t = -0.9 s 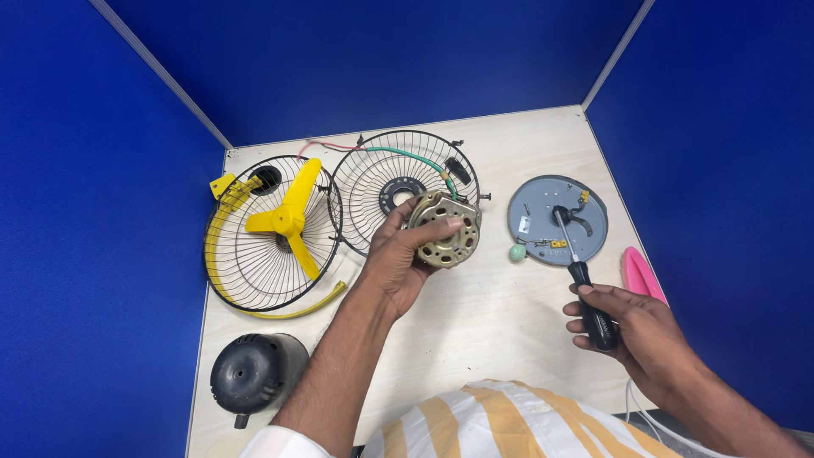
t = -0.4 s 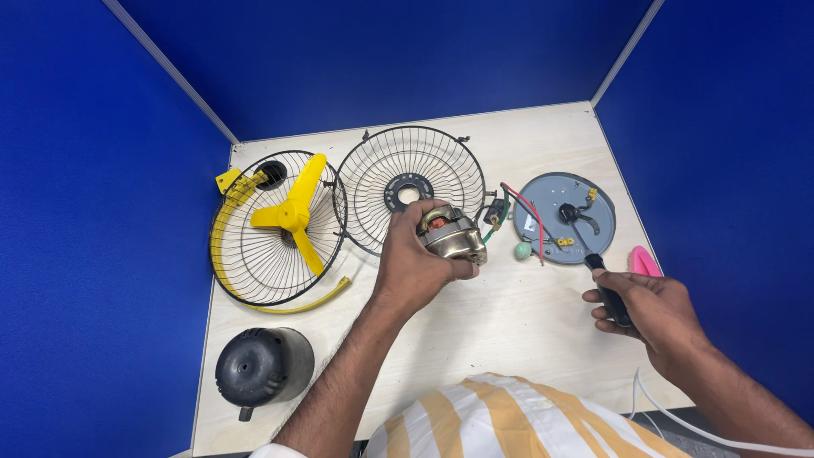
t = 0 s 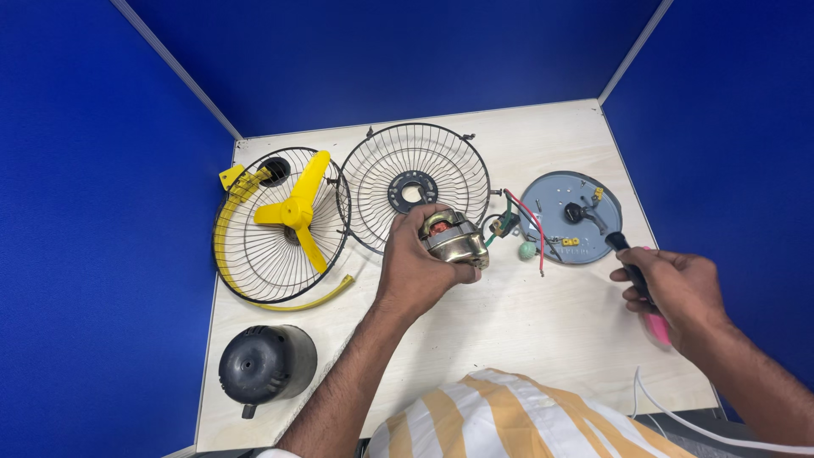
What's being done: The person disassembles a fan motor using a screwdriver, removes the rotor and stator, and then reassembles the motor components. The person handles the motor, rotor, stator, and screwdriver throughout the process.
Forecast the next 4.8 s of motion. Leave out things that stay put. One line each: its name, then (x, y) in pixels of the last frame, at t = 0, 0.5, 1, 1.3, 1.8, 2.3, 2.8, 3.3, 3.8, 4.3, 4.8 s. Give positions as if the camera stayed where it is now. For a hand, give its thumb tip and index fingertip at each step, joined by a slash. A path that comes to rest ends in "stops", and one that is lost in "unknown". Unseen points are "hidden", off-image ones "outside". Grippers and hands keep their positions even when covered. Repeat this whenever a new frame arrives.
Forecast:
metal fan motor with wires: (454, 239) (457, 240) (454, 240) (457, 240) (498, 275) (495, 278) (499, 280) (506, 294) stops
black-handled screwdriver: (623, 253) (627, 260) (611, 272) (618, 274) (606, 271) (615, 271) (629, 277) (646, 281) (672, 292) stops
round black cap nut: (574, 212) (574, 212) (574, 212) (574, 212) (574, 212) (574, 212) (574, 212) (574, 212) (574, 212) (562, 190) (575, 184)
left hand: (479, 279)/(445, 211) (483, 280)/(448, 214) (480, 281)/(447, 216) (481, 281)/(448, 216) (500, 302)/(494, 247) (496, 312)/(492, 253) (481, 305)/(485, 233) (589, 225)/(598, 182) (563, 209)/(570, 195) (556, 204)/(552, 178) (552, 209)/(553, 190)
right hand: (630, 258)/(624, 265) (633, 271)/(629, 279) (620, 282)/(618, 292) (629, 284)/(623, 289) (614, 280)/(606, 284) (626, 278)/(613, 283) (639, 285)/(625, 289) (661, 293)/(644, 287) (689, 306)/(668, 304) (686, 308)/(665, 308) (692, 311)/(672, 311)

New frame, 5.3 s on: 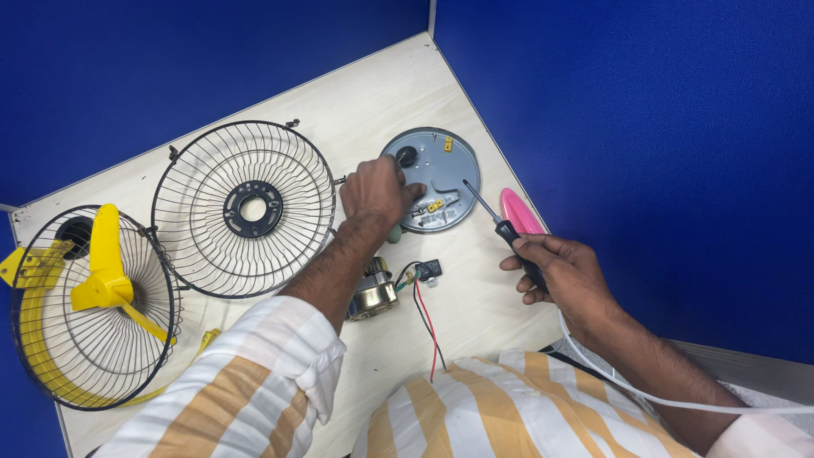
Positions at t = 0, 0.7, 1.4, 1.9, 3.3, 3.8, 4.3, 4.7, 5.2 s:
black-handled screwdriver: (509, 235) (504, 236) (500, 236) (473, 242) (467, 240) stops
black wire rear fan grille: (248, 209) (248, 209) (248, 209) (248, 209) (248, 209) (248, 209) (216, 199) (217, 202) (215, 210)
wire fan grille with yellow blades: (95, 305) (95, 305) (95, 305) (95, 305) (95, 305) (95, 305) (95, 305) (75, 304) (82, 304)
left hand: (427, 197)/(403, 192) (399, 217)/(395, 199) (358, 180)/(361, 158) (335, 301)/(321, 243) (385, 327)/(358, 269) (302, 254)/(304, 264) (250, 253)/(255, 261) (187, 282)/(225, 288) (158, 323)/(188, 316)
right hand: (524, 246)/(514, 247) (520, 247)/(508, 248) (513, 246)/(500, 250) (488, 249)/(476, 253) (478, 247)/(470, 251) stops

